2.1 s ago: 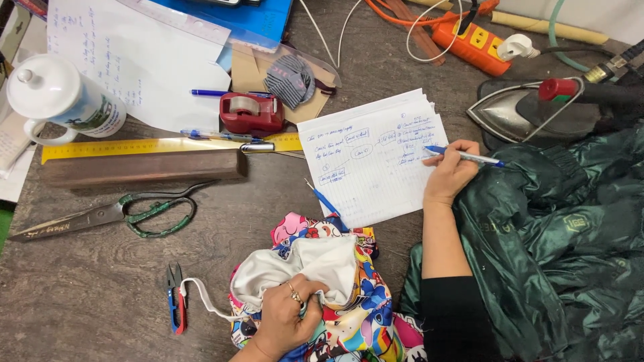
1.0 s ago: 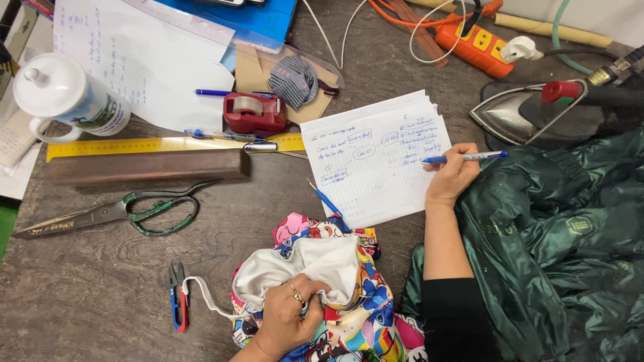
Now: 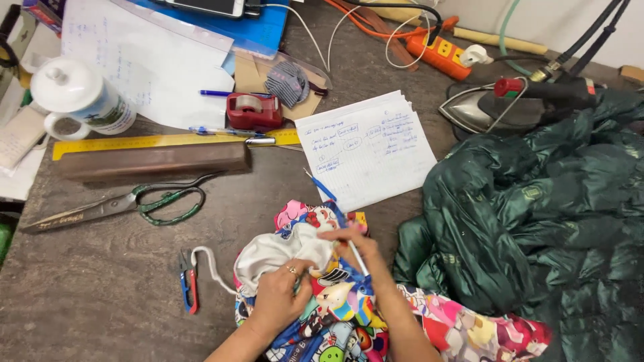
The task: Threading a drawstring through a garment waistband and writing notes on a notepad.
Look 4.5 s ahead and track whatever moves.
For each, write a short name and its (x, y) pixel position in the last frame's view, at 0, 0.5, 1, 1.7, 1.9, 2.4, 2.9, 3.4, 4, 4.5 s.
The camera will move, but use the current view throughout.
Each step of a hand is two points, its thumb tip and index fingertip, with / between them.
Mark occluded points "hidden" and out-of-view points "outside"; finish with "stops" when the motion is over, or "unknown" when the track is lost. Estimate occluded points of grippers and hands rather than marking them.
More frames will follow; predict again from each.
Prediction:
blue and grey ballpoint pen: (358, 258) hidden hidden hidden hidden (395, 247) (376, 221) (371, 230) stops
blue seam ripper: (322, 187) (322, 187) (322, 187) (322, 187) (322, 187) (322, 187) (322, 187) (323, 188) (383, 256) (329, 280)
colorful cartoon-print garment: (332, 297) (326, 315) (329, 317) (332, 315) (331, 315) (332, 314) (326, 318) (314, 320) (316, 325) (316, 329)
left hand: (305, 277)/(314, 267) (288, 296)/(297, 280) (290, 293)/(296, 284) (291, 291)/(296, 282) (291, 291)/(297, 281) (295, 283)/(303, 276) (293, 271)/(297, 276) (272, 266)/(287, 288) (285, 286)/(287, 272) (294, 282)/(295, 277)
right hand: (335, 248)/(325, 237) outside/(381, 298) unknown

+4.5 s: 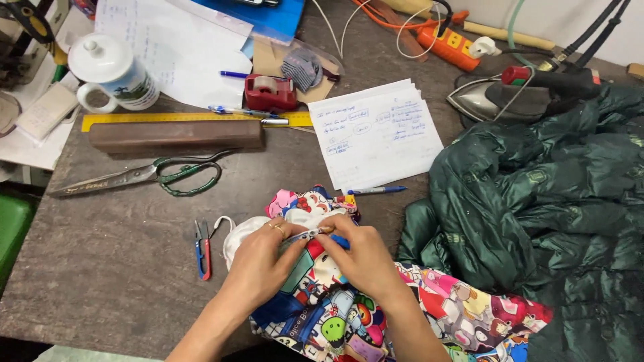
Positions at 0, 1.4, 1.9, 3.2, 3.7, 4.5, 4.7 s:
blue and grey ballpoint pen: (377, 190) (377, 190) (377, 190) (438, 149) (398, 161) (391, 165) (391, 165)
blue seam ripper: (337, 239) (352, 247) hidden (308, 256) (308, 256) (356, 228) (351, 245)
colorful cartoon-print garment: (327, 282) (325, 276) (325, 277) (331, 267) (331, 269) (324, 282) (322, 283)
left hand: (305, 240)/(306, 237) (303, 231)/(317, 231) (315, 235)/(326, 240) (300, 227)/(301, 244) (297, 226)/(301, 238) (302, 243)/(307, 245) (301, 245)/(309, 243)
right hand: (320, 236)/(321, 226) (338, 244)/(333, 230) (321, 249)/(311, 220) (431, 145)/(428, 139) (397, 169)/(398, 154) (351, 236)/(343, 220) (344, 249)/(333, 233)

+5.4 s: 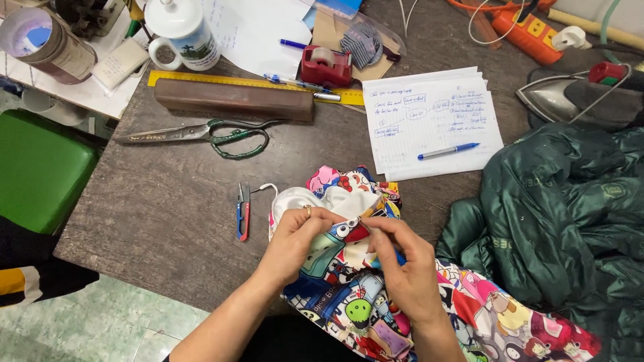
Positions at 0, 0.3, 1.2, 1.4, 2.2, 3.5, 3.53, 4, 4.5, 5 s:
blue seam ripper: (390, 251) (394, 249) (389, 250) (387, 248) (389, 249) (403, 247) (399, 248) (389, 248) stops
left hand: (329, 223)/(346, 225) (331, 226)/(351, 222) (339, 226)/(353, 220) (345, 227)/(352, 219) (347, 227)/(355, 219) (339, 224)/(352, 219) (339, 224)/(353, 218) (337, 223)/(353, 216) (337, 224)/(353, 216) (357, 231)/(362, 222)
right hand: (376, 234)/(365, 219) (374, 236)/(367, 224) (369, 236)/(363, 230) (366, 235)/(362, 228) (367, 235)/(361, 219) (379, 225)/(370, 204) (376, 229)/(366, 208) (364, 233)/(358, 210) stops

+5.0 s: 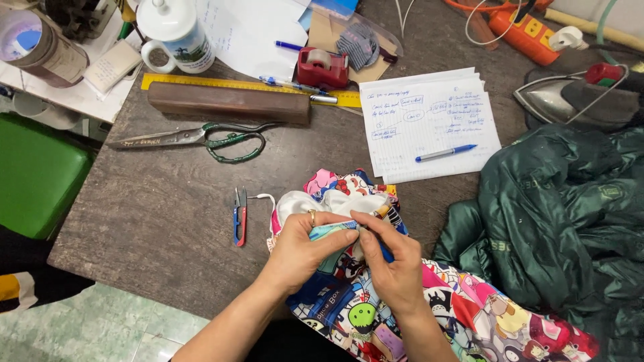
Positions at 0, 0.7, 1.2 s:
left hand: (354, 233)/(359, 224) (355, 218)/(355, 210) (353, 220)/(358, 211)
right hand: (363, 233)/(355, 214) (389, 211)/(368, 202) (383, 229)/(372, 210)

